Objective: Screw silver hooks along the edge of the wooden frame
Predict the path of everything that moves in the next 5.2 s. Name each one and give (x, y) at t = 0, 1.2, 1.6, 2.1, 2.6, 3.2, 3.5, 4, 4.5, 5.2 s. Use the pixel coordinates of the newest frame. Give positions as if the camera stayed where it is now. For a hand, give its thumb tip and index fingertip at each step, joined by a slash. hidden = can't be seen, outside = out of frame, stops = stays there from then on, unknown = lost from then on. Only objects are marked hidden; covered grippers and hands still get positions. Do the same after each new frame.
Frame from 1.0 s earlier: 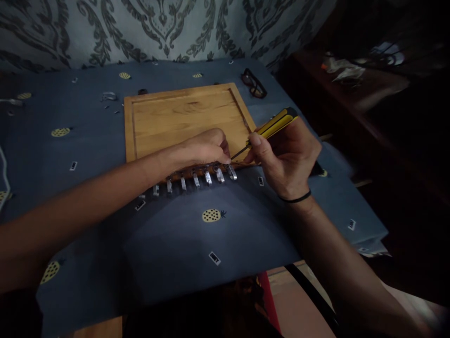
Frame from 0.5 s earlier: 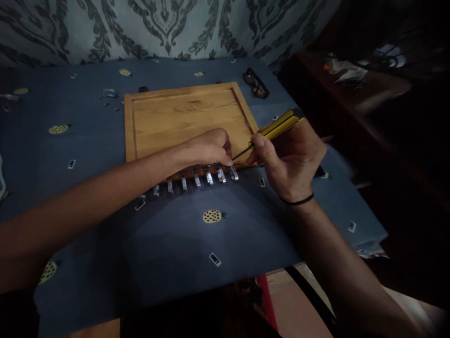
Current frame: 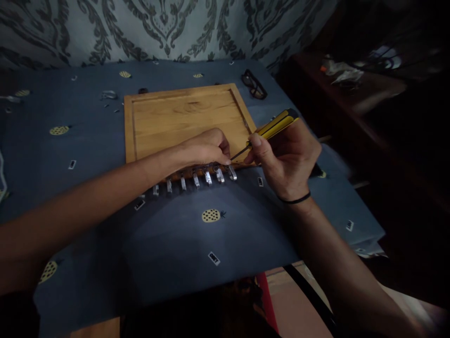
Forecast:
yellow and black screwdriver: (269, 131) (265, 134) (264, 134) (265, 133) (282, 129) (281, 130) (273, 133) (285, 128) (277, 132) (275, 130)
left hand: (227, 163)/(226, 163) (234, 181)/(219, 166) stops
right hand: (241, 142)/(258, 143) (244, 142)/(258, 145) (241, 144)/(256, 145) (243, 141)/(258, 145) (259, 133)/(265, 138) (256, 134)/(264, 139) (248, 140)/(259, 140) (264, 132)/(268, 138) (251, 137)/(260, 141) (261, 132)/(259, 126)

